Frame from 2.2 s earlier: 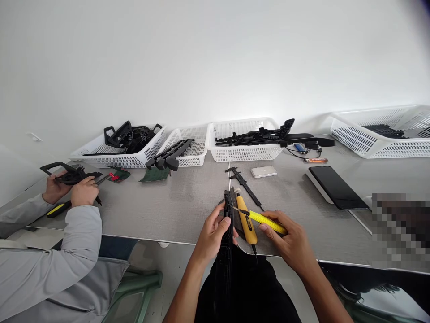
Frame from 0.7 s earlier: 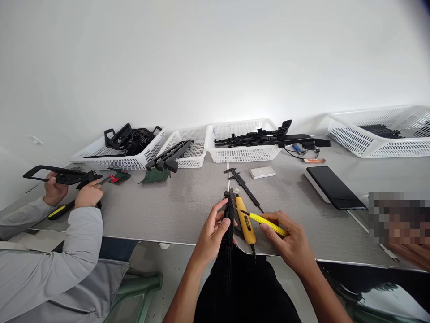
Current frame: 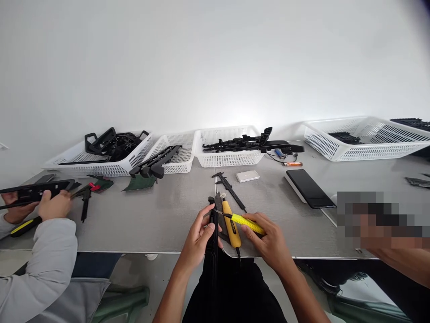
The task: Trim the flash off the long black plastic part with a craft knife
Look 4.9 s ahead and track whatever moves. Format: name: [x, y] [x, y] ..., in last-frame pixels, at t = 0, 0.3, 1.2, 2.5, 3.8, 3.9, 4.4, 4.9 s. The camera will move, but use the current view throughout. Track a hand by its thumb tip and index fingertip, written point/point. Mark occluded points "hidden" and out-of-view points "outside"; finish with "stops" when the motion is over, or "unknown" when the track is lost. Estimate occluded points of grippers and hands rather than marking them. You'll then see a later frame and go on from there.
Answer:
bright yellow craft knife: [245, 222] [246, 224] [245, 226] [246, 229] [242, 233] [242, 233] [242, 236] [241, 237]
left hand: [214, 220]/[213, 204] [214, 221]/[213, 205] [214, 222]/[218, 211] [214, 223]/[219, 218] [215, 226]/[217, 216] [214, 226]/[217, 216] [213, 232]/[218, 215] [211, 236]/[217, 211]
right hand: [241, 223]/[239, 220] [242, 225]/[240, 223] [242, 227]/[237, 223] [242, 229]/[239, 227] [237, 234]/[235, 231] [238, 234]/[234, 231] [237, 237]/[233, 233] [237, 239]/[232, 233]

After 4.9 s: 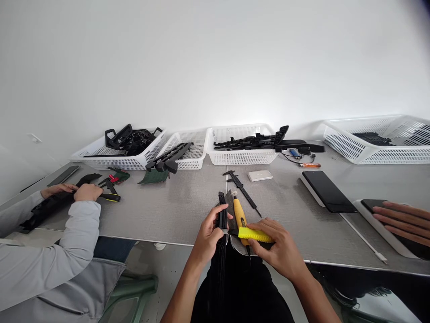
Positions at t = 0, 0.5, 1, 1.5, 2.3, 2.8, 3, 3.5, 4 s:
long black plastic part: [221, 255] [220, 254] [218, 253] [217, 251] [219, 247] [220, 244] [219, 244] [219, 243] [221, 240]
bright yellow craft knife: [253, 234] [251, 233] [251, 235] [251, 237] [255, 229] [257, 226] [257, 228] [256, 229] [259, 227]
left hand: [223, 231]/[229, 207] [221, 232]/[224, 203] [221, 231]/[222, 200] [219, 229]/[219, 198] [220, 217]/[213, 196] [218, 213]/[222, 200] [217, 212]/[221, 200] [216, 211]/[220, 201] [218, 211]/[226, 206]
right hand: [248, 236]/[244, 230] [248, 234]/[247, 229] [246, 236]/[247, 230] [247, 237]/[249, 241] [252, 230]/[254, 230] [254, 226]/[256, 227] [253, 228]/[254, 229] [253, 231]/[255, 231] [255, 227]/[257, 229]

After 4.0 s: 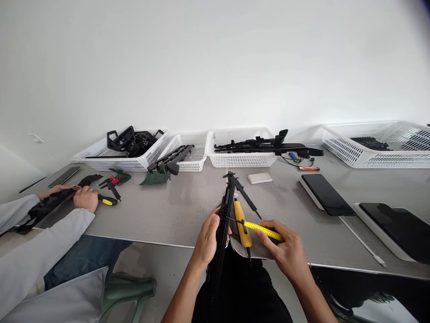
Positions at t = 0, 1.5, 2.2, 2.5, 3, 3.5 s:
long black plastic part: [221, 241] [220, 238] [225, 237] [226, 237] [228, 236] [230, 234]
left hand: [219, 213]/[227, 208] [219, 212]/[225, 216] [220, 215]/[219, 207] [222, 218]/[221, 205] [224, 217]/[221, 204] [228, 218]/[226, 205]

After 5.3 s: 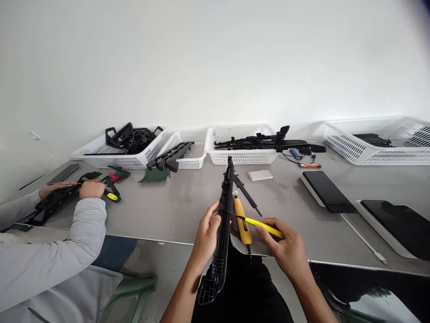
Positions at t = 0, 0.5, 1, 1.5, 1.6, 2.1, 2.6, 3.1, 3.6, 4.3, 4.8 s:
bright yellow craft knife: [260, 225] [260, 227] [260, 229] [259, 232] [257, 235] [257, 243] [256, 243] [255, 244] [256, 244] [259, 241] [259, 245]
left hand: [219, 212]/[220, 202] [218, 212]/[220, 202] [216, 211]/[218, 201] [216, 212]/[217, 202] [215, 211]/[217, 202] [215, 210]/[216, 201] [221, 215]/[224, 203] [222, 214]/[221, 202] [224, 214]/[218, 200] [229, 217]/[222, 204] [229, 217]/[222, 204]
right hand: [256, 225]/[258, 229] [256, 226]/[259, 231] [256, 228]/[258, 233] [254, 231]/[257, 237] [253, 234]/[256, 239] [251, 243]/[255, 247] [252, 244]/[253, 244] [251, 246]/[253, 246] [252, 245]/[255, 249] [254, 241]/[256, 243] [254, 246]/[256, 248]

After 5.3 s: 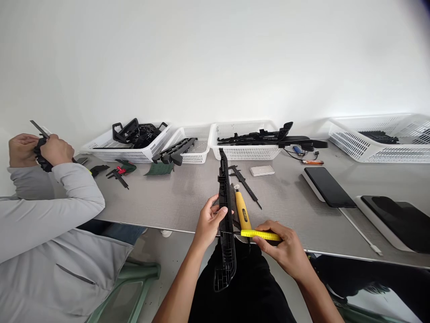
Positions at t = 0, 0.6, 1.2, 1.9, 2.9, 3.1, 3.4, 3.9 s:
bright yellow craft knife: [257, 234] [267, 247] [268, 250] [265, 245] [268, 260] [266, 259] [267, 262] [269, 272]
left hand: [228, 206]/[223, 195] [226, 205]/[223, 194] [226, 204]/[222, 195] [224, 203]/[219, 194] [220, 200]/[216, 193] stops
right hand: [252, 235]/[255, 237] [262, 248]/[264, 248] [262, 251]/[266, 253] [261, 246]/[264, 248] [262, 263]/[267, 261] [262, 262]/[266, 261] [263, 266]/[268, 265] [263, 275]/[269, 275]

